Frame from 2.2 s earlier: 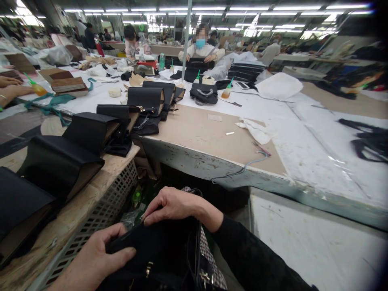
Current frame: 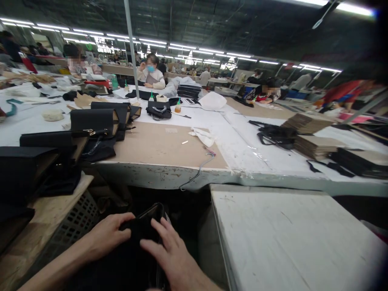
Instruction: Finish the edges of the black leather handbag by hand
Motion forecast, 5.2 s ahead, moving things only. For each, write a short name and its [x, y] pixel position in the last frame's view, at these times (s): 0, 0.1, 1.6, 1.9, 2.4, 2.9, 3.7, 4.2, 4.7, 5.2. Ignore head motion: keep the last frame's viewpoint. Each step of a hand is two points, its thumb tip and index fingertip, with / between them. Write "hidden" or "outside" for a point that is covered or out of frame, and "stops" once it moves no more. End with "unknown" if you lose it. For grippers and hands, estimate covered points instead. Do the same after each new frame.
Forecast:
black leather handbag: [129, 260] [128, 262] [177, 272] [175, 272] [177, 276] [181, 281] [167, 272] [165, 274] [159, 273] [164, 278]
left hand: [130, 232]/[136, 232] [138, 228]/[141, 229] [166, 232]/[156, 234] [165, 229]/[155, 233] [165, 230]/[154, 231] [165, 233]/[167, 241] [132, 236]/[134, 232] [138, 230]/[136, 233] [139, 227]/[133, 235] [138, 227]/[128, 241]
right hand: [146, 277]/[144, 241] [148, 284]/[144, 269] [215, 273]/[203, 255] [214, 263]/[203, 254] [212, 264]/[203, 261] [201, 259]/[210, 275] [168, 242]/[156, 241] [157, 239]/[150, 236] [143, 234]/[152, 240] [146, 234]/[155, 237]

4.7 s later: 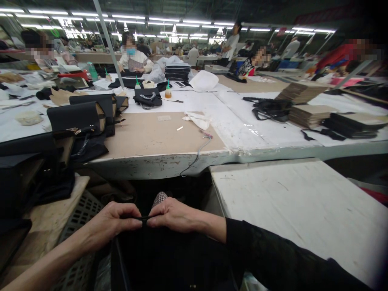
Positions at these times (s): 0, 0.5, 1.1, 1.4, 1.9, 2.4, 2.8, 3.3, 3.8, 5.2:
black leather handbag: [170, 259] [175, 263] [172, 263] [173, 263] [173, 263] [177, 262] [177, 259] [175, 261] [176, 259] [176, 264]
left hand: [143, 220]/[139, 228] [143, 220]/[135, 234] [142, 222]/[144, 225] [144, 220]/[141, 227] [134, 223]/[135, 222] [135, 219]/[136, 220] [138, 216]/[137, 220] [137, 223]/[136, 228] [138, 219]/[141, 224] [134, 222]/[144, 225]
right hand: [149, 226]/[159, 229] [152, 225]/[162, 227] [151, 226]/[153, 229] [150, 225]/[159, 228] [150, 229]/[149, 215] [153, 219]/[148, 213] [152, 218]/[147, 213] [151, 218]/[146, 217] stops

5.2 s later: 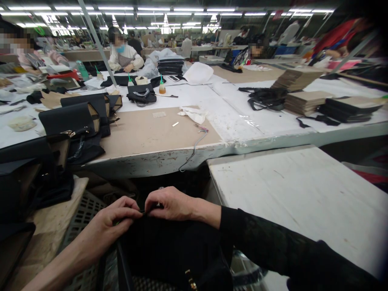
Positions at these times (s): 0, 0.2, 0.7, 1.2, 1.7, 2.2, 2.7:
left hand: [133, 218]/[143, 221] [132, 219]/[139, 225] [128, 222]/[139, 229] [128, 221]/[135, 230] [133, 219]/[128, 217] [133, 218]/[126, 218] [134, 217]/[133, 220]
right hand: [152, 214]/[146, 213] [150, 217]/[144, 213] [146, 220]/[138, 217] [145, 217]/[140, 218] [142, 220]/[143, 218] [140, 218]/[137, 209] [139, 221]/[137, 220]

